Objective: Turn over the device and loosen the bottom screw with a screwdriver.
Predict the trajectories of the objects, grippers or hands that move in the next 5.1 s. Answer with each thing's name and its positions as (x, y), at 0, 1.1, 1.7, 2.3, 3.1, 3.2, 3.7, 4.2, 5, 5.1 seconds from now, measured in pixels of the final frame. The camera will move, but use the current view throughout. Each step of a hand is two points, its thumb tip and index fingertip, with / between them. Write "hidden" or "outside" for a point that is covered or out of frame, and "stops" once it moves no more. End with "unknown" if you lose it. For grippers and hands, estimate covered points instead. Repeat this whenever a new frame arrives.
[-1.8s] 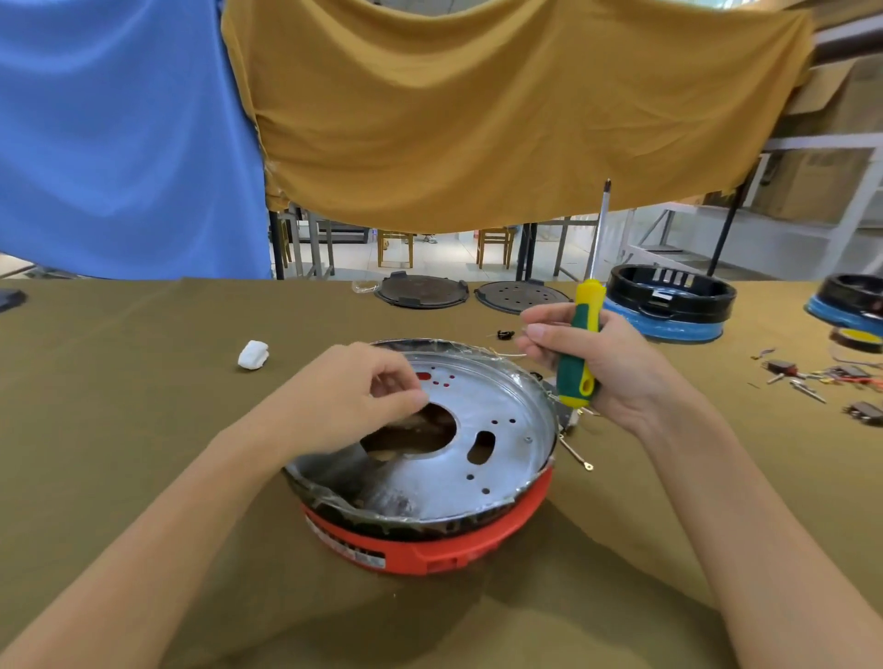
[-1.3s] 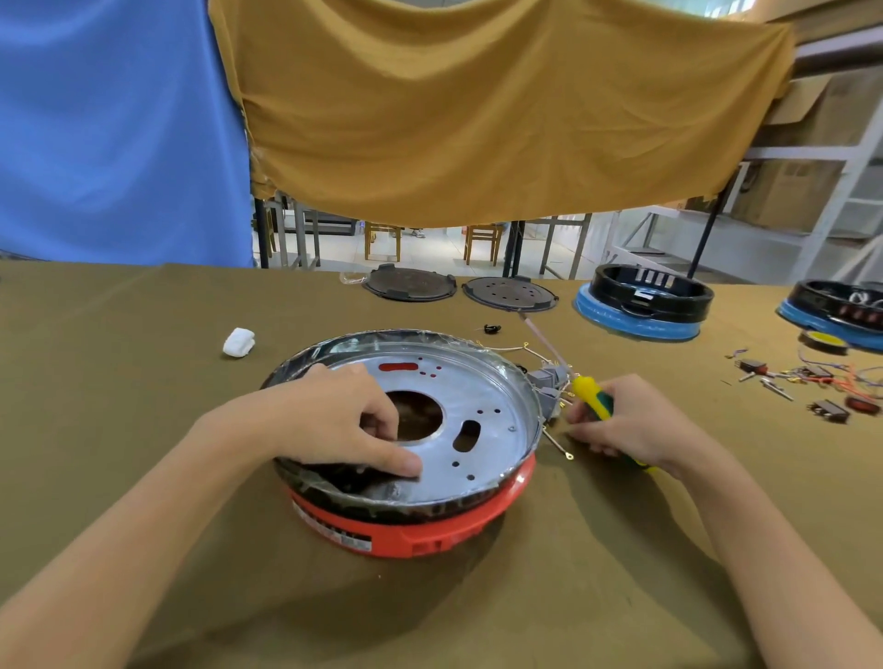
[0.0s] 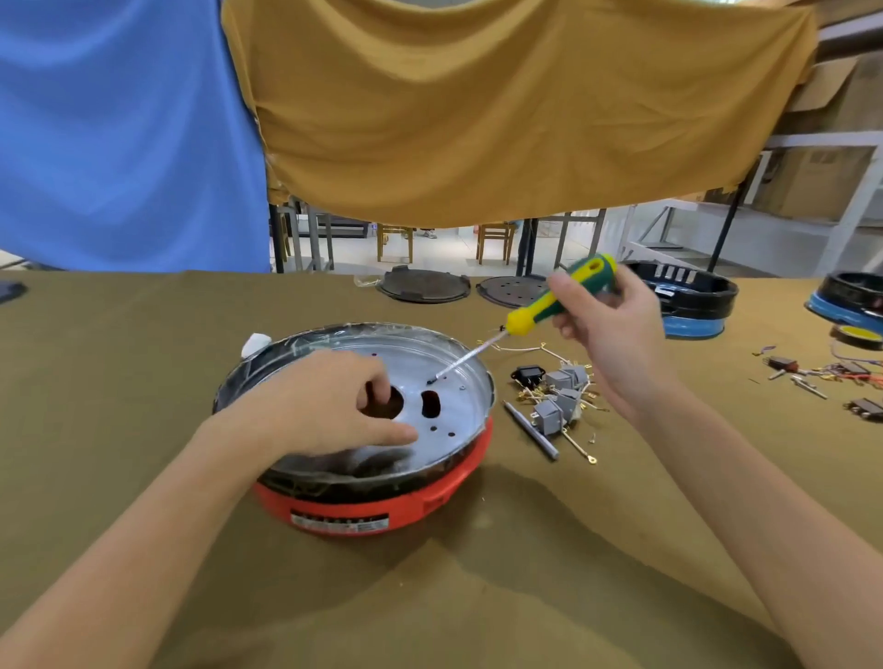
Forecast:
yellow and green screwdriver: (531, 316) (580, 262) (457, 261) (441, 266) (405, 260) (405, 260) (408, 262) stops
red cooker base with metal plate: (362, 428) (382, 413) (405, 446) stops
left hand: (420, 428)/(388, 400) (271, 391)/(263, 402) (321, 385)/(361, 337) (311, 381)/(370, 375) (339, 378)/(377, 372) (355, 377)/(379, 375) (380, 373)/(377, 375) stops
right hand: (551, 275)/(566, 275) (605, 187)/(620, 179) (462, 210)/(487, 180) (438, 213)/(457, 182) (385, 219)/(386, 178) (390, 223)/(384, 183) (400, 227)/(390, 180) (401, 221)/(395, 174) (385, 207)/(401, 167) (400, 210)/(405, 161)

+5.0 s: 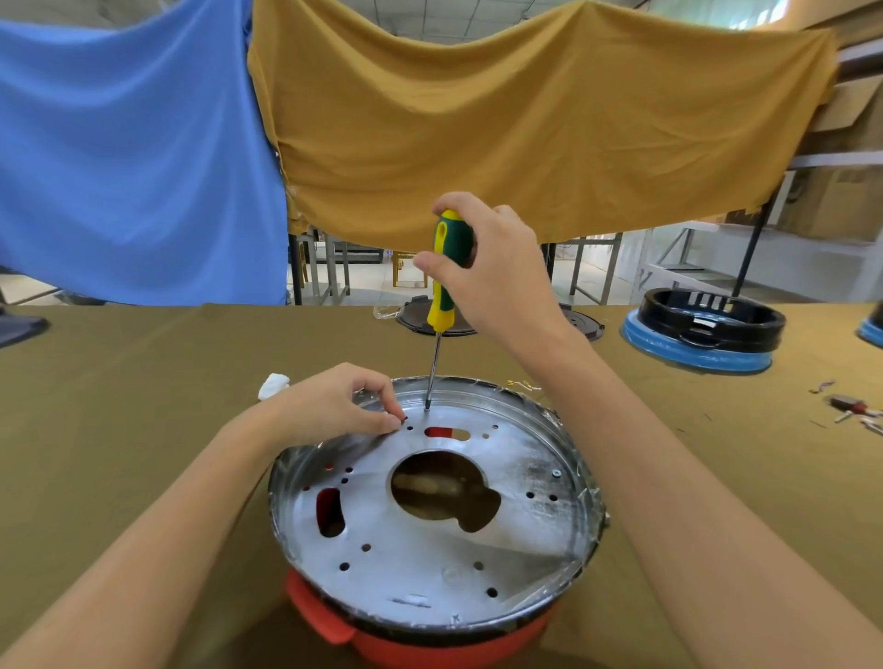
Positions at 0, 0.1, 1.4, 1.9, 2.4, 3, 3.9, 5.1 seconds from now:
right hand: (414, 246)/(431, 204) (430, 249)/(434, 197) (419, 243)/(441, 207) (429, 242)/(438, 200) (450, 238)/(450, 192) (429, 245)/(443, 215) (422, 241)/(440, 213) (438, 248)/(451, 214)

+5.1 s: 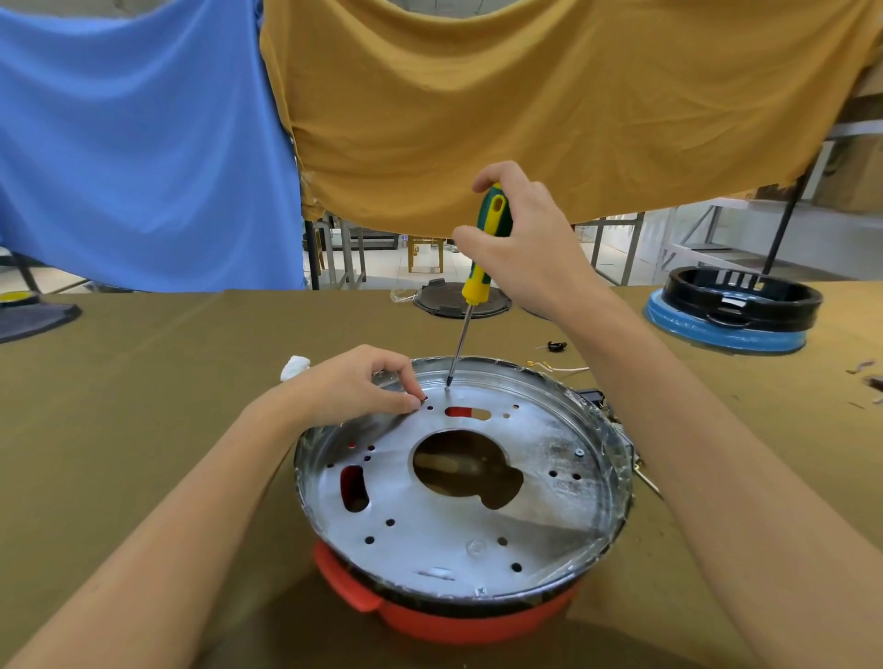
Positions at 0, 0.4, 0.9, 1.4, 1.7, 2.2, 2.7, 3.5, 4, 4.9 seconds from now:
yellow and green screwdriver: (479, 279) (480, 278) (473, 277) (477, 276) (478, 275) (486, 279) (554, 288) (554, 351) (574, 336) (566, 331)
small screw: (448, 383) (448, 384) (447, 383) (446, 383) (447, 382) (447, 383) (445, 356) (432, 372) (429, 364) hidden
left hand: (421, 397)/(421, 400) (422, 397)/(422, 400) (421, 397)/(421, 400) (421, 397)/(420, 399) (422, 398)/(421, 400) (422, 398)/(423, 399) (425, 395)/(420, 391) (429, 373)/(426, 376) (431, 367)/(427, 368) (469, 360)/(474, 385)
right hand: (456, 224)/(469, 188) (477, 212)/(474, 179) (449, 218)/(464, 182) (462, 221)/(478, 174) (460, 222)/(480, 179) (472, 232)/(485, 175) (570, 243)/(598, 222) (578, 324)/(592, 321) (615, 298)/(610, 315) (506, 366)/(535, 345)

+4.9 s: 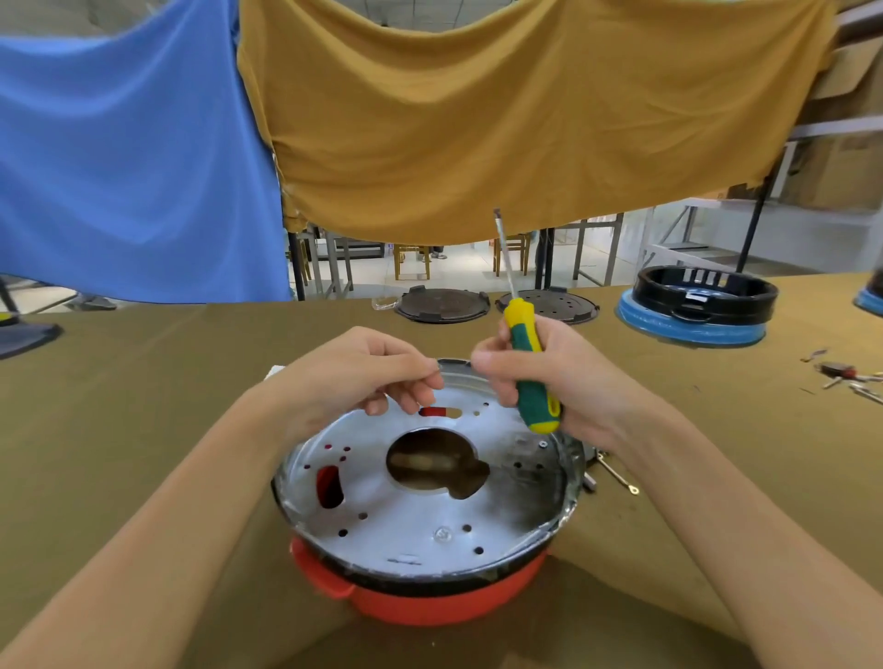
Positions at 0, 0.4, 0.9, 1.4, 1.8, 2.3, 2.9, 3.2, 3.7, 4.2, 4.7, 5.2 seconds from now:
yellow and green screwdriver: (523, 331) (509, 331) (522, 328) (593, 327) (668, 407) (672, 394) (612, 360) (610, 365) (587, 378) (475, 296) (455, 271) (439, 290)
red cooker base with metal plate: (429, 483) (429, 483) (429, 483) (429, 483) (420, 486) (440, 496) (478, 539) (465, 538) (449, 523) (448, 503) stops
left hand: (436, 362)/(442, 386) (456, 373)/(467, 399) (464, 379)/(466, 385) (375, 392)/(381, 363) (350, 393)/(370, 385) (357, 411)/(360, 418) (388, 406)/(373, 444) (387, 413)/(396, 426) (382, 401)/(374, 420) (387, 403)/(383, 413) (387, 401)/(388, 401) (394, 397)/(379, 381)
right hand: (469, 366)/(497, 346) (454, 388)/(482, 354) (473, 376)/(496, 345) (550, 365)/(568, 350) (652, 466)/(651, 455) (610, 401)/(620, 422) (542, 395)/(587, 392) (552, 369)/(561, 391) (541, 400)/(566, 413) (478, 303)/(492, 285) (447, 185)/(463, 192) (420, 217)/(439, 214)

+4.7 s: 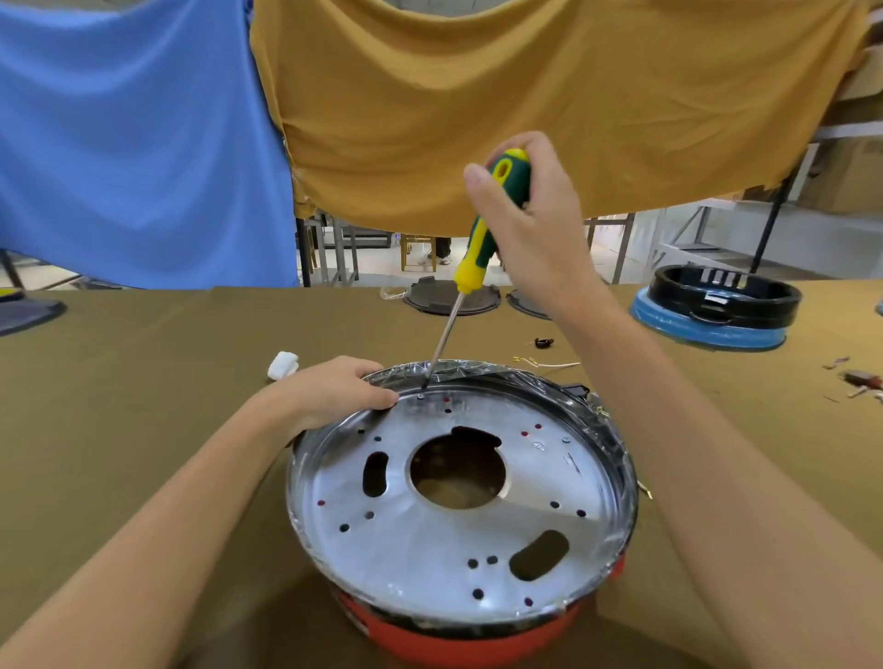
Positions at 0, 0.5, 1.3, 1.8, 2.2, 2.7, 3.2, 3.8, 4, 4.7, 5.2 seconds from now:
yellow and green screwdriver: (476, 259) (458, 278) (450, 285) (434, 284) (437, 285) (427, 283) (433, 282) (432, 282) (444, 283) stops
left hand: (397, 393)/(398, 393) (404, 389)/(388, 372) (406, 391)/(387, 371) (405, 394)/(397, 392) (405, 393)/(398, 394) (406, 393)/(396, 395) (405, 392)/(395, 405) (407, 392)/(397, 403) (406, 392)/(398, 405) (407, 391)/(400, 398) (407, 391)/(402, 396)
right hand: (473, 167)/(489, 175) (442, 200)/(462, 198) (433, 211)/(452, 207) (399, 221)/(423, 198) (408, 226)/(426, 206) (396, 238)/(398, 167) (400, 236)/(420, 172) (407, 237)/(409, 186) (440, 243)/(427, 201) (393, 225)/(428, 194) (400, 231)/(427, 196)

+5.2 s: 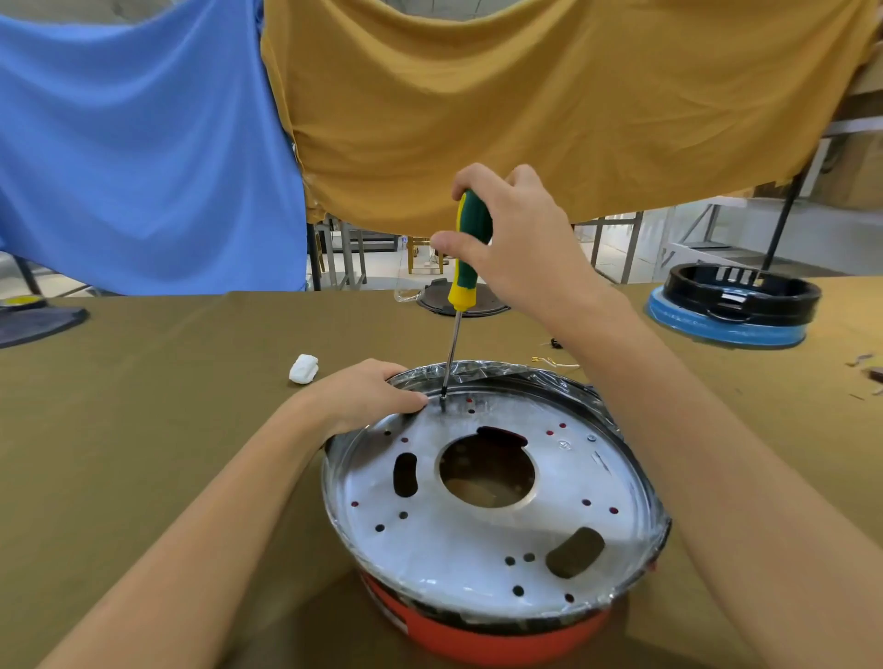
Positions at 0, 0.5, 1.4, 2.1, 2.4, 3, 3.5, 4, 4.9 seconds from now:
right hand: (425, 234)/(450, 198) (411, 223)/(434, 188) (418, 219)/(440, 183) (425, 224)/(435, 194) (454, 211)/(443, 173) (419, 216)/(438, 191) (425, 208)/(434, 183) (446, 203)/(445, 172) (456, 206)/(446, 169)

